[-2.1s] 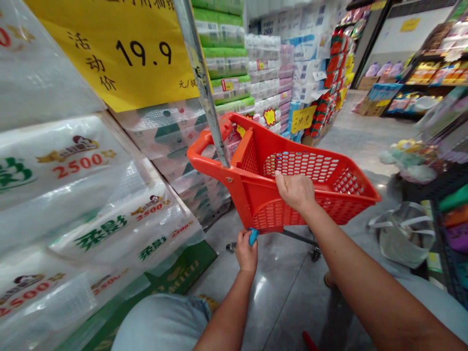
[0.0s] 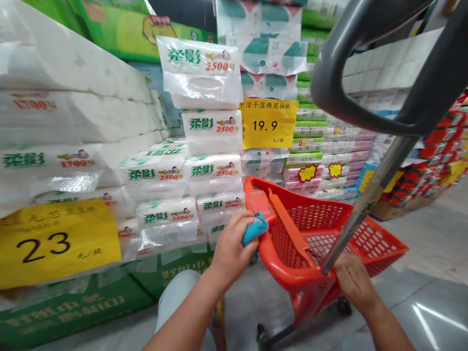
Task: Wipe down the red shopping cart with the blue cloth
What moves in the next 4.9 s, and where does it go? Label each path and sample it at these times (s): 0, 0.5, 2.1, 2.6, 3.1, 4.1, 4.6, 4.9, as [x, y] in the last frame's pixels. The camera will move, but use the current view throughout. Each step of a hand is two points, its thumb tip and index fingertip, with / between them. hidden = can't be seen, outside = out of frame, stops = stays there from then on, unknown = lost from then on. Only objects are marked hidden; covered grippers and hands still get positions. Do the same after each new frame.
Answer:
red shopping cart: [318, 242] [318, 237] [325, 221] [321, 222] [327, 225] [349, 222] [366, 232] [363, 230]
blue cloth: [254, 230] [260, 211] [314, 227] [279, 197] [290, 206] [306, 216] [321, 222] [340, 250]
left hand: [254, 237]/[261, 225] [262, 219]/[268, 211] [311, 228]/[314, 225] [282, 207]/[286, 198] [288, 209]/[292, 203] [305, 224]/[311, 216] [322, 231]/[331, 224] [336, 253]/[347, 242]
right hand: [330, 258]/[326, 278] [346, 254]/[343, 279] [443, 250]/[388, 268] outside/[447, 253] [373, 248]/[385, 262] [327, 222]/[341, 244] [378, 259]/[384, 276] [382, 267]/[384, 287]

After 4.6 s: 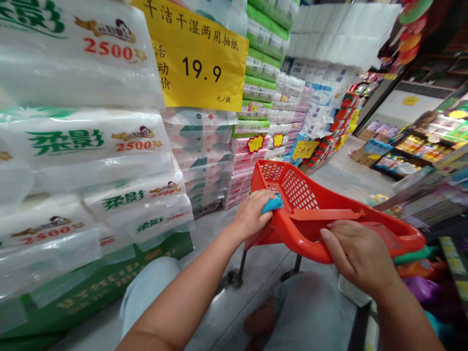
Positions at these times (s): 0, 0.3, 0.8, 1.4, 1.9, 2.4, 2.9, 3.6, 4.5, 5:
red shopping cart: [311, 210] [311, 211] [297, 211] [276, 206] [285, 207] [286, 207] [296, 206] [310, 207] [288, 204] [282, 202]
blue cloth: [272, 204] [290, 232] [272, 228] [251, 249] [263, 242] [266, 224] [319, 251] [328, 231] [332, 205] [322, 240]
left hand: [272, 213]/[280, 204] [287, 236]/[296, 223] [270, 239]/[274, 224] [254, 255]/[255, 239] [261, 251]/[262, 235] [266, 235]/[273, 222] [321, 257]/[330, 238] [323, 231]/[336, 234] [328, 204]/[334, 208] [314, 257]/[325, 236]
right hand: [322, 236]/[321, 246] [328, 248]/[325, 260] [316, 253]/[315, 266] [314, 249]/[311, 262] [337, 269]/[327, 270] [333, 262]/[327, 269] [329, 253]/[336, 276] [363, 269]/[363, 284] [364, 243]/[376, 263] [350, 242]/[352, 253]

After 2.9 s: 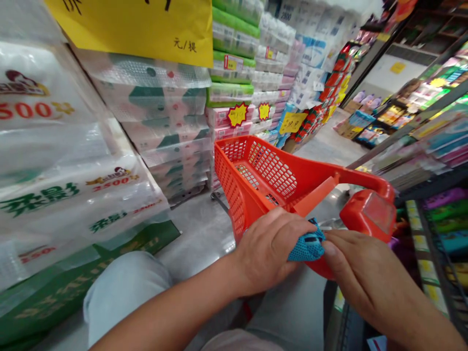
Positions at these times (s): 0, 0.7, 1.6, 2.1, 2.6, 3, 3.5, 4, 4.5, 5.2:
red shopping cart: [282, 190] [297, 190] [272, 187] [265, 185] [260, 193] [267, 195] [270, 200] [268, 192] [265, 199] [265, 196]
blue cloth: [307, 245] [315, 214] [319, 183] [309, 224] [287, 219] [283, 217] [227, 191] [266, 217] [192, 180] [244, 210]
left hand: [309, 251]/[321, 228] [310, 215]/[324, 216] [315, 182]/[320, 186] [300, 242]/[312, 221] [278, 232]/[280, 210] [271, 231]/[274, 209] [232, 202]/[225, 185] [264, 229]/[265, 210] [195, 188]/[191, 173] [246, 222]/[246, 209]
right hand: [319, 247]/[324, 268] [354, 256]/[352, 270] [352, 225]/[364, 244] [339, 225]/[339, 235] [301, 219]/[301, 228] [303, 220]/[307, 230] [295, 217]/[300, 227] [296, 214]/[303, 224] [292, 217]/[302, 228] [289, 214]/[300, 223]

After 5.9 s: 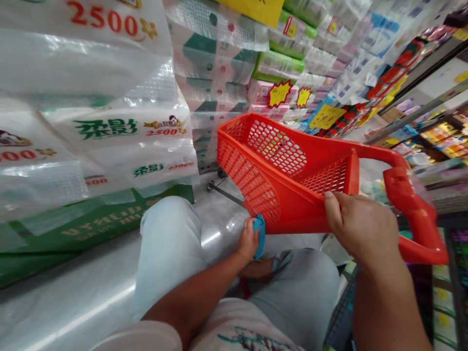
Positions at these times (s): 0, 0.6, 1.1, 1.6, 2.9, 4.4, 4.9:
red shopping cart: [298, 177] [299, 182] [296, 180] [292, 180] [300, 184] [315, 182] [314, 180]
blue cloth: [260, 234] [254, 235] [251, 230] [265, 217] [249, 183] [239, 188] [241, 184]
left hand: [259, 228]/[260, 220] [261, 220]/[257, 214] [251, 214]/[251, 213] [263, 214]/[261, 206] [246, 187]/[245, 177] [236, 183]/[234, 176] [240, 183]/[239, 175]
right hand: [329, 196]/[336, 210] [295, 178]/[305, 184] [293, 180]/[304, 187] [291, 181]/[303, 191] [296, 186]/[306, 198] [321, 191]/[330, 198] [249, 155]/[255, 166]

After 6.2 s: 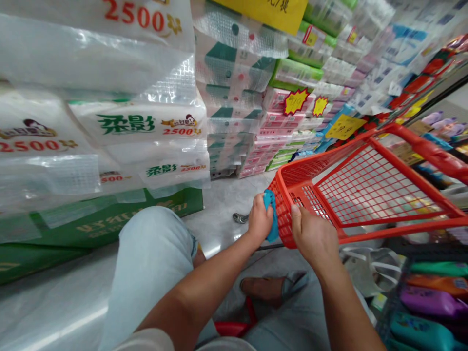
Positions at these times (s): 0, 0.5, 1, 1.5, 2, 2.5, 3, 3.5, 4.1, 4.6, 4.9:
red shopping cart: [351, 190] [355, 198] [361, 201] [344, 185] [330, 178] [324, 164] [313, 178] [310, 176] [306, 176] [310, 183] [306, 183]
blue cloth: [271, 212] [275, 212] [275, 215] [270, 200] [279, 205] [280, 216] [282, 240] [293, 213] [267, 204] [268, 212] [271, 203]
left hand: [270, 210]/[271, 200] [275, 213]/[274, 204] [274, 206]/[274, 198] [276, 195]/[272, 190] [279, 201]/[277, 194] [280, 211]/[280, 202] [280, 229]/[281, 217] [288, 216]/[291, 203] [263, 212]/[269, 201] [267, 210]/[271, 205] [266, 207]/[270, 196]
right hand: [293, 210]/[299, 220] [309, 236]/[314, 244] [324, 255]/[327, 264] [284, 199]/[287, 212] [307, 222]/[307, 232] [307, 204]/[303, 215] [316, 222]/[315, 238] [321, 241]/[323, 259] [302, 216]/[300, 225] [304, 226]/[305, 236] [305, 228]/[304, 236]

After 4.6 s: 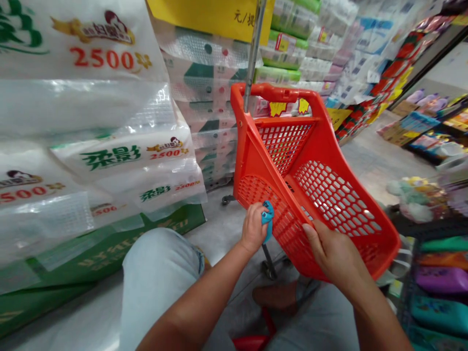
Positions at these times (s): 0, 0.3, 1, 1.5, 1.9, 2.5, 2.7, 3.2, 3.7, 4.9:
red shopping cart: [303, 183] [300, 184] [301, 193] [303, 193] [302, 193] [306, 197] [309, 199] [310, 196] [302, 183] [295, 178]
blue cloth: [268, 217] [269, 208] [262, 212] [258, 214] [251, 227] [253, 188] [244, 203] [261, 192] [247, 177] [243, 224]
left hand: [267, 216]/[270, 210] [265, 212]/[267, 201] [261, 209]/[260, 199] [254, 215]/[254, 204] [246, 220]/[243, 212] [252, 195]/[244, 179] [243, 201]/[243, 188] [259, 200]/[263, 188] [246, 184]/[245, 170] [242, 225]/[242, 217]
right hand: [304, 228]/[307, 236] [304, 230]/[306, 236] [285, 193]/[288, 203] [287, 200]/[292, 209] [288, 201]/[292, 211] [289, 205]/[293, 214] [290, 206]/[295, 216] [298, 207]/[302, 216] [309, 196]/[314, 213] [282, 173]/[285, 185]

